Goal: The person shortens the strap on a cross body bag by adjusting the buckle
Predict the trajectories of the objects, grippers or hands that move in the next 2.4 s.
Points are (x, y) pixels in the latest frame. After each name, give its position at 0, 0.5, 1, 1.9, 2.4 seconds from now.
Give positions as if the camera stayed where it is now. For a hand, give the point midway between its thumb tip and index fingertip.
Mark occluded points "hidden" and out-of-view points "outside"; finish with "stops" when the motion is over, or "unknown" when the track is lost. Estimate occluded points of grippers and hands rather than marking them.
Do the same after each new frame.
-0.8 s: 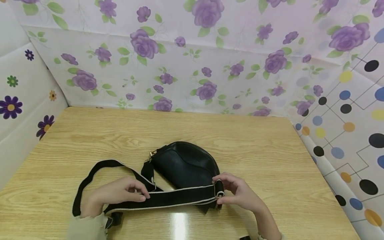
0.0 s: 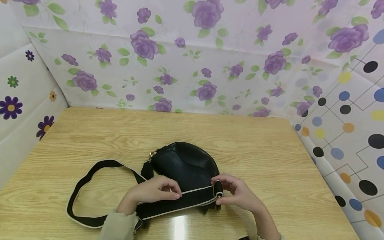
black bag strap with white edging and buckle: (173, 203) (172, 206) (169, 206) (169, 209) (165, 217)
left hand: (178, 195) (179, 199) (172, 199) (163, 204) (156, 209)
right hand: (212, 189) (210, 192) (206, 195) (206, 206) (203, 218)

